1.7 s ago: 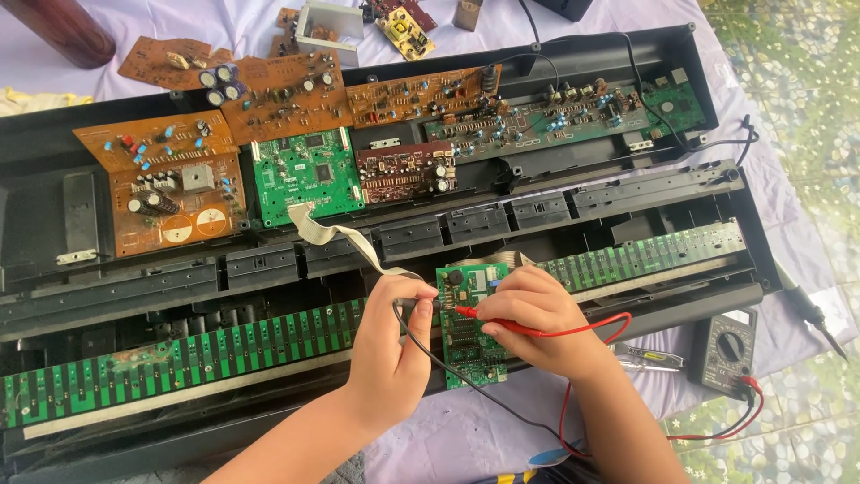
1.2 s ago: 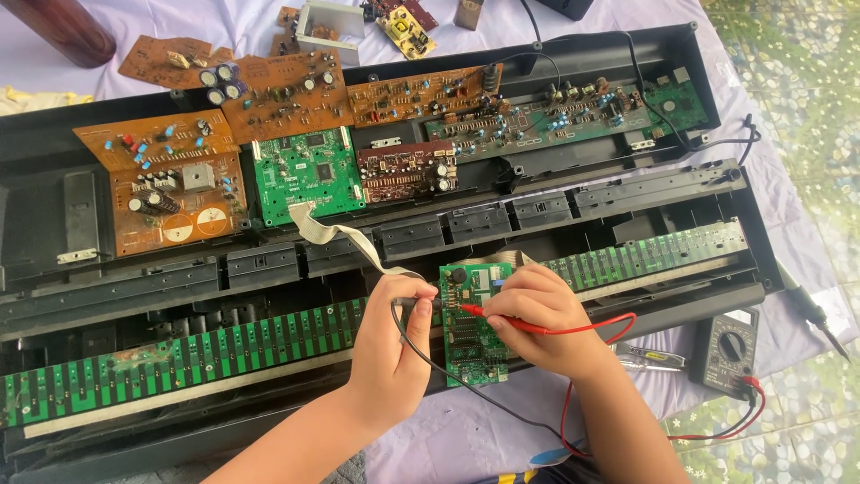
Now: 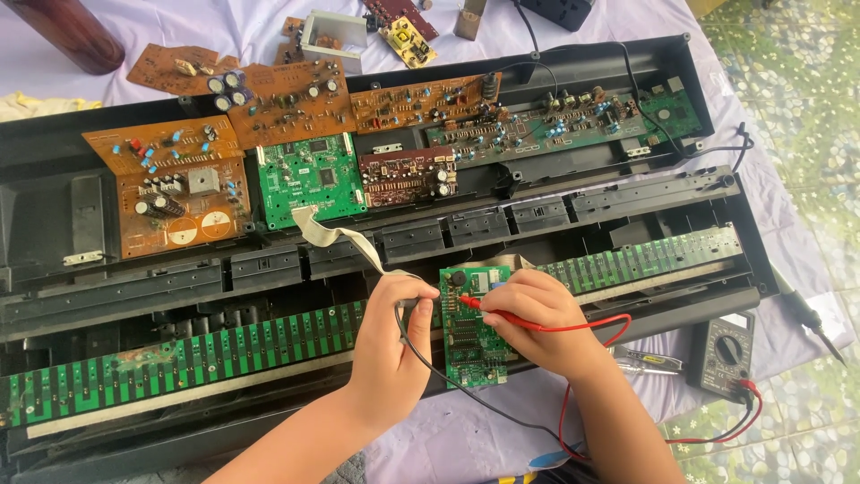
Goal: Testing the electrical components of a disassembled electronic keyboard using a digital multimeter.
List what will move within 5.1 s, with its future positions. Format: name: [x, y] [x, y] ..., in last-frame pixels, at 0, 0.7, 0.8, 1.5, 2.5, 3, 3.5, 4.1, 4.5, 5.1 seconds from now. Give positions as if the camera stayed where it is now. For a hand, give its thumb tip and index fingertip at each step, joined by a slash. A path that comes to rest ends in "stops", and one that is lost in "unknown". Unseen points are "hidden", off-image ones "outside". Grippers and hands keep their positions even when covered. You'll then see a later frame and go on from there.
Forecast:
red multimeter probe: [490, 309] [493, 303] [490, 304] [497, 301] [503, 294] [499, 296] [516, 283] [503, 303] [516, 291] [513, 299]
black multimeter probe: [413, 300] [416, 300] [415, 300] [415, 297] [417, 298] [417, 297] [430, 304] [416, 298] [418, 298] [425, 304]
left hand: [430, 305]/[433, 293] [434, 303]/[437, 291] [433, 303]/[438, 291] [432, 303]/[436, 291] [434, 302]/[439, 289] [434, 302]/[439, 289] [445, 313]/[454, 299] [434, 301]/[438, 288] [434, 301]/[440, 287] [442, 307]/[445, 293]
right hand: [486, 319]/[485, 311] [487, 312]/[486, 304] [484, 315]/[482, 305] [494, 309]/[489, 298] [497, 298]/[491, 292] [493, 304]/[488, 293] [511, 284]/[508, 279] [493, 305]/[492, 301] [506, 286]/[509, 289] [505, 298]/[507, 299]

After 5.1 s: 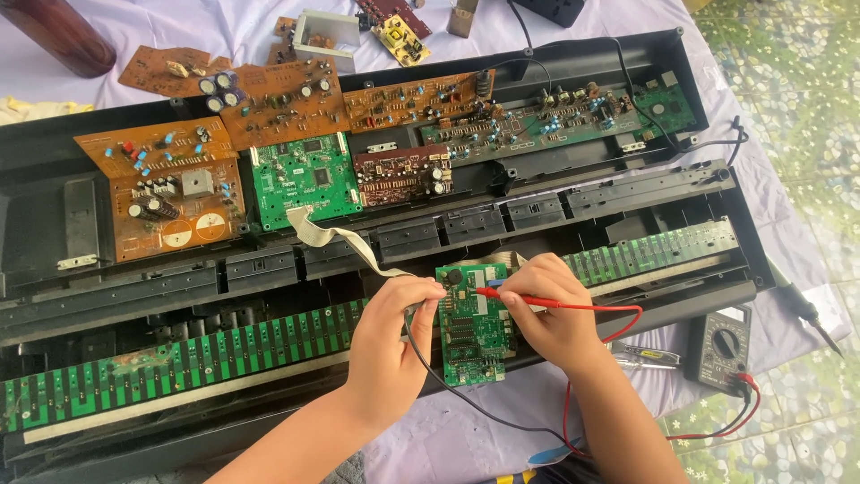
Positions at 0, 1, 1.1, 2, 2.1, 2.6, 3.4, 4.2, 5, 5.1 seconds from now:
red multimeter probe: [509, 296] [508, 320] [509, 322] [514, 317] [514, 321] [537, 314] [538, 318] [526, 336] [534, 333] [538, 334]
black multimeter probe: [421, 302] [447, 319] [451, 316] [450, 313] [450, 313] [455, 311] [454, 307] [481, 344] [476, 337] [476, 335]
left hand: [438, 305]/[440, 291] [460, 326]/[464, 300] [458, 325]/[465, 302] [458, 320]/[461, 302] [459, 321]/[461, 301] [464, 328]/[467, 306] [463, 325]/[466, 303] [489, 357]/[490, 336] [489, 354]/[489, 329] [486, 353]/[487, 326]
right hand: [501, 295]/[504, 297] [494, 319]/[501, 323] [497, 319]/[503, 326] [499, 314]/[506, 322] [503, 319]/[508, 328] [522, 303]/[523, 316] [518, 307]/[527, 324] [502, 332]/[522, 343] [506, 326]/[536, 342] [514, 328]/[542, 343]

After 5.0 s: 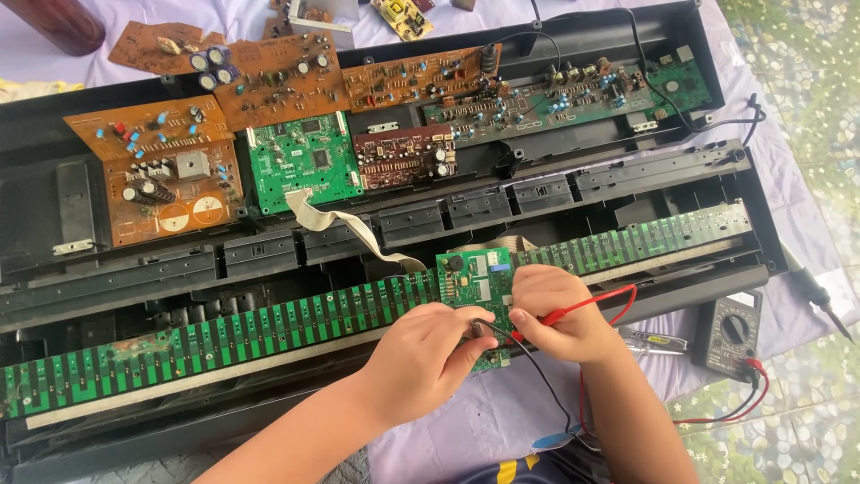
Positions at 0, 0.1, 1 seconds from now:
left hand: [492, 346]/[491, 320] [488, 345]/[490, 317] [481, 332]/[480, 314]

